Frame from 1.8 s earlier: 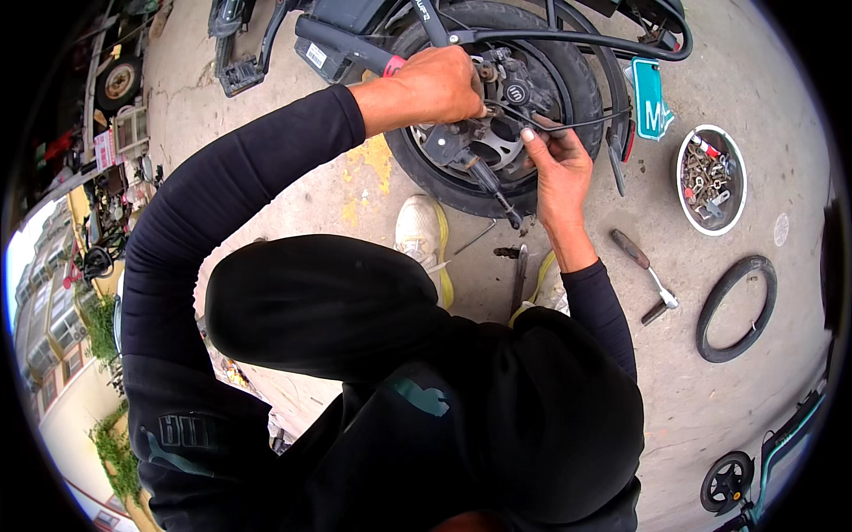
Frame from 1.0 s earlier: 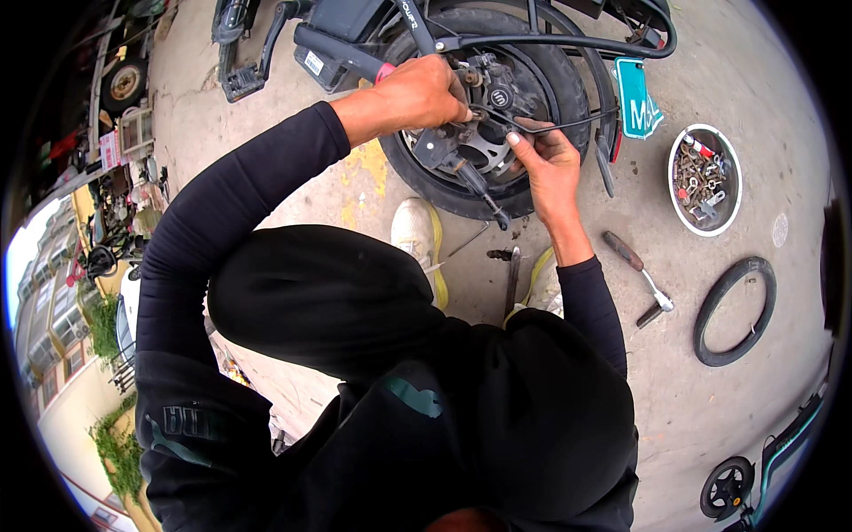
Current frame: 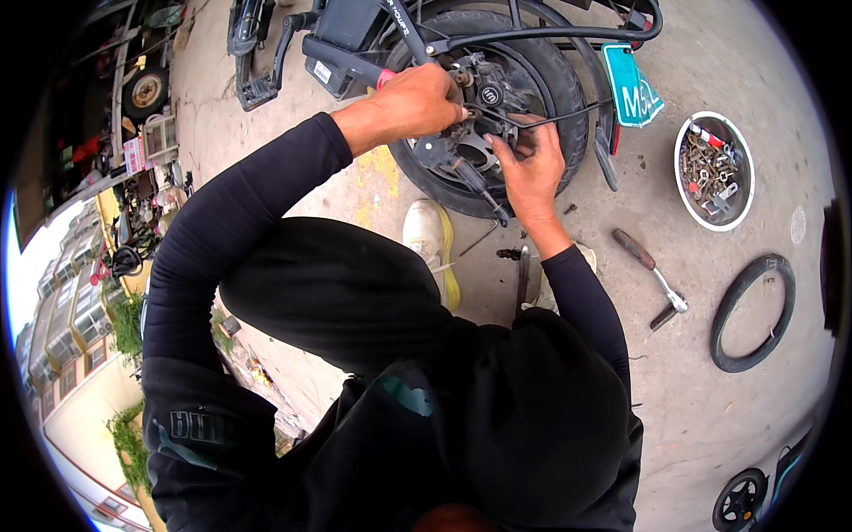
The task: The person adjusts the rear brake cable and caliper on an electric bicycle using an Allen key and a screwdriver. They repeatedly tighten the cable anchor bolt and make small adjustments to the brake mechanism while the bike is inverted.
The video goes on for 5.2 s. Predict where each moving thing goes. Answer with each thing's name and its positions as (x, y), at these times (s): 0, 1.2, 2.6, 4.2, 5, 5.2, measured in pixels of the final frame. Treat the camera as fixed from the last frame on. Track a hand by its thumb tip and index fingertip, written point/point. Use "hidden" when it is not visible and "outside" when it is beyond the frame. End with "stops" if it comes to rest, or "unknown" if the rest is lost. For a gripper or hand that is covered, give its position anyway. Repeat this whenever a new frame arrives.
left hand: (460, 115)/(445, 111) (468, 113)/(457, 105) (479, 116)/(469, 111) (464, 89)/(466, 83) (451, 92)/(445, 85) (439, 68)/(439, 49)
right hand: (488, 139)/(509, 117) (492, 245)/(493, 237) (503, 127)/(504, 122) (442, 91)/(466, 81) (456, 89)/(453, 84) (447, 42)/(443, 34)

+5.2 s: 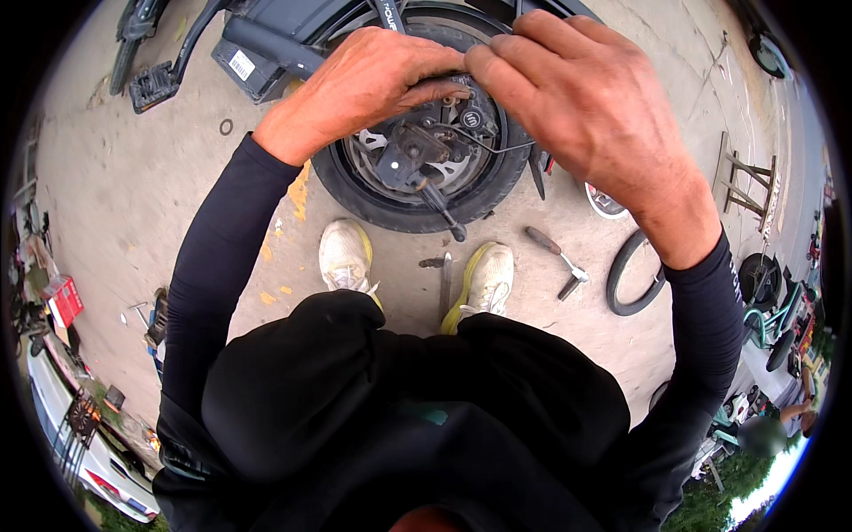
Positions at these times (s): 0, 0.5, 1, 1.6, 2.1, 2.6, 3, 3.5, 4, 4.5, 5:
left hand: (443, 87)/(446, 67) (434, 137)/(413, 121) (410, 126)/(391, 118) (414, 121)/(401, 114) (416, 129)/(404, 116) (418, 132)/(407, 118) (416, 128)/(412, 116) (419, 132)/(416, 120) (418, 143)/(408, 131) (424, 159)/(417, 128) (419, 158)/(418, 128)
right hand: (516, 81)/(515, 72) (534, 270)/(531, 269) (456, 155)/(450, 153) (457, 146)/(457, 145) (450, 145)/(455, 148) (449, 145)/(451, 148) (446, 144)/(449, 147) (446, 145)/(450, 148) (444, 143)/(449, 146) (448, 167)/(460, 159) (445, 145)/(438, 129)

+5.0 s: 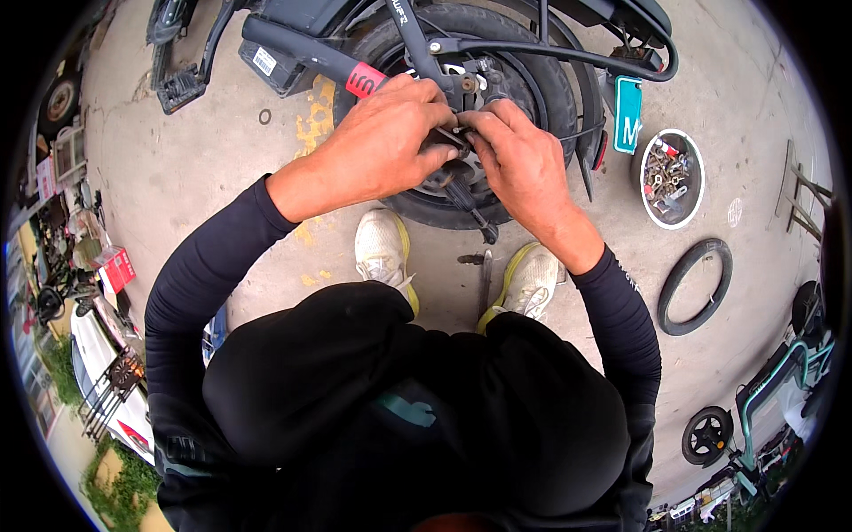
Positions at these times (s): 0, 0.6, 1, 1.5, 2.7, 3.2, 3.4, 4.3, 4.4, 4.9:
long steel bolt: hidden hidden hidden hidden (480, 137) (479, 138) (497, 132) (505, 144) (498, 140) (485, 138)
left hand: (444, 155)/(444, 122) (441, 110)/(442, 109) (445, 109)/(445, 105) (492, 71)/(511, 52) (488, 80)/(499, 70) stops
right hand: (476, 140)/(466, 122) (491, 165)/(516, 159) (485, 155)/(509, 149) (492, 155)/(513, 155) (490, 147)/(478, 130) (490, 147)/(479, 128) (505, 141)/(508, 127) (508, 157)/(517, 146) (505, 154)/(510, 142) (493, 151)/(487, 135)

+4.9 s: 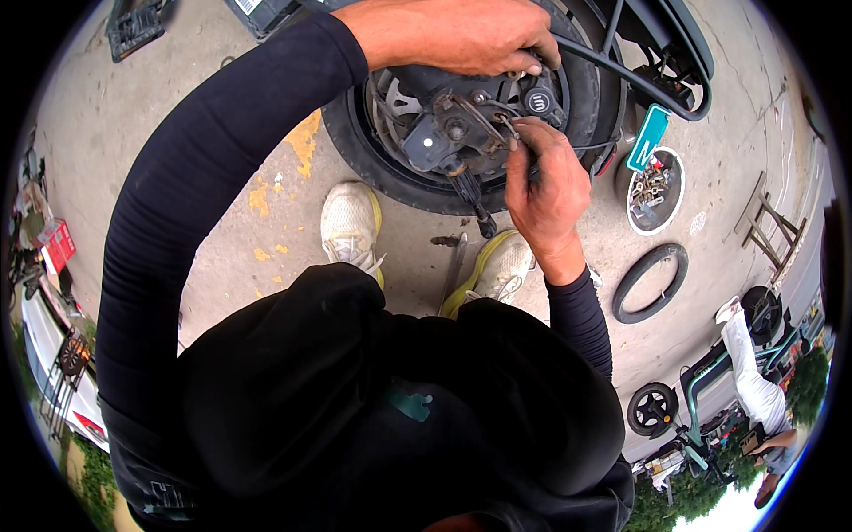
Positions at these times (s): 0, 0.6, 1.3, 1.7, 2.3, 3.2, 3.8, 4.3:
long steel bolt: (510, 128) (503, 131) hidden hidden hidden hidden (545, 143) (524, 161)
left hand: (531, 67)/(539, 57) (527, 69)/(538, 56) (516, 96)/(543, 59) (519, 101)/(558, 86) (511, 95)/(556, 78) (515, 91)/(548, 77) (513, 94)/(558, 77) (515, 92)/(554, 72)
right hand: (513, 141)/(517, 126) (513, 141)/(508, 121) (503, 139)/(506, 118) (500, 140)/(502, 121) (501, 139)/(502, 120) (504, 140)/(505, 119) (538, 150)/(555, 144) (527, 163)/(535, 154)

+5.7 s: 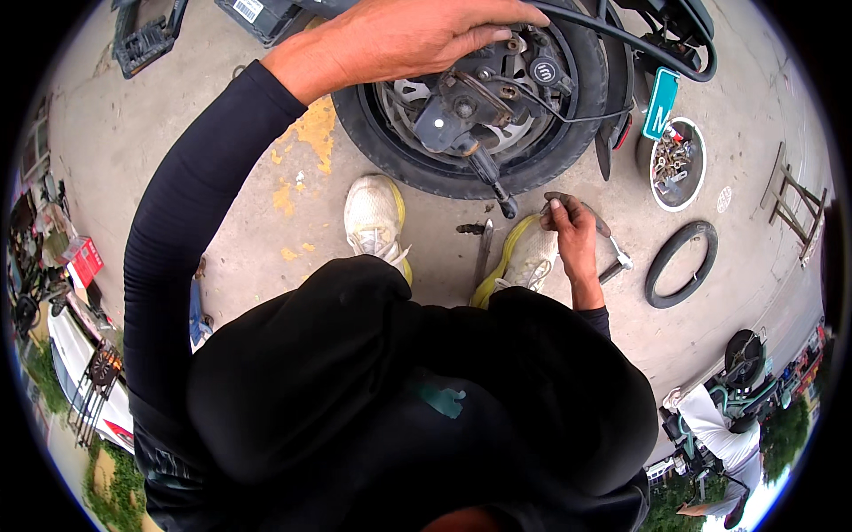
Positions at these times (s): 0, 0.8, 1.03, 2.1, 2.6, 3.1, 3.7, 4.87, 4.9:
long steel bolt: (547, 207) (555, 205) (555, 205) (555, 205) (555, 205) (555, 200) (531, 101) (514, 95) (515, 96)
left hand: (499, 38)/(544, 18) (524, 65)/(558, 44) (522, 62)/(554, 43) (521, 60)/(554, 44) (516, 61)/(550, 41) (531, 66)/(563, 49) (523, 62)/(553, 44) stops
right hand: (550, 202)/(546, 195) (564, 126)/(559, 112) (555, 124)/(553, 109) (524, 218)/(528, 209) (520, 220)/(522, 211) (552, 207)/(558, 202) (546, 117)/(554, 98) (532, 120)/(530, 102) (532, 119)/(530, 102)

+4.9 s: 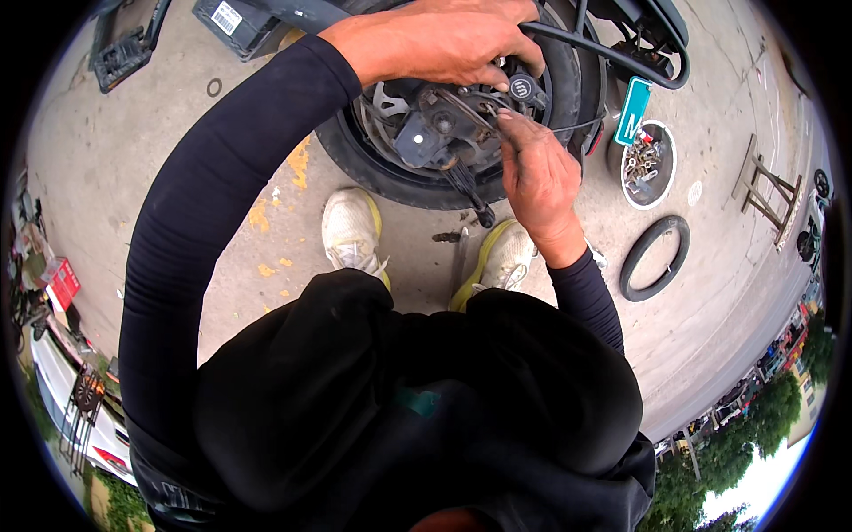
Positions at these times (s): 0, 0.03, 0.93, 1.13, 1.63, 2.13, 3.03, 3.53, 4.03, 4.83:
long steel bolt: (493, 113) (493, 114) (490, 112) (488, 109) (511, 119) (496, 114) hidden hidden (487, 117) (522, 179)
right hand: (506, 132)/(505, 115) (506, 131)/(505, 116) (505, 141)/(501, 113) (505, 134)/(498, 113) (523, 138)/(533, 127) (508, 133)/(512, 119) (502, 130)/(489, 109) (497, 124)/(487, 103) (498, 123)/(495, 106) (525, 181)/(530, 173)

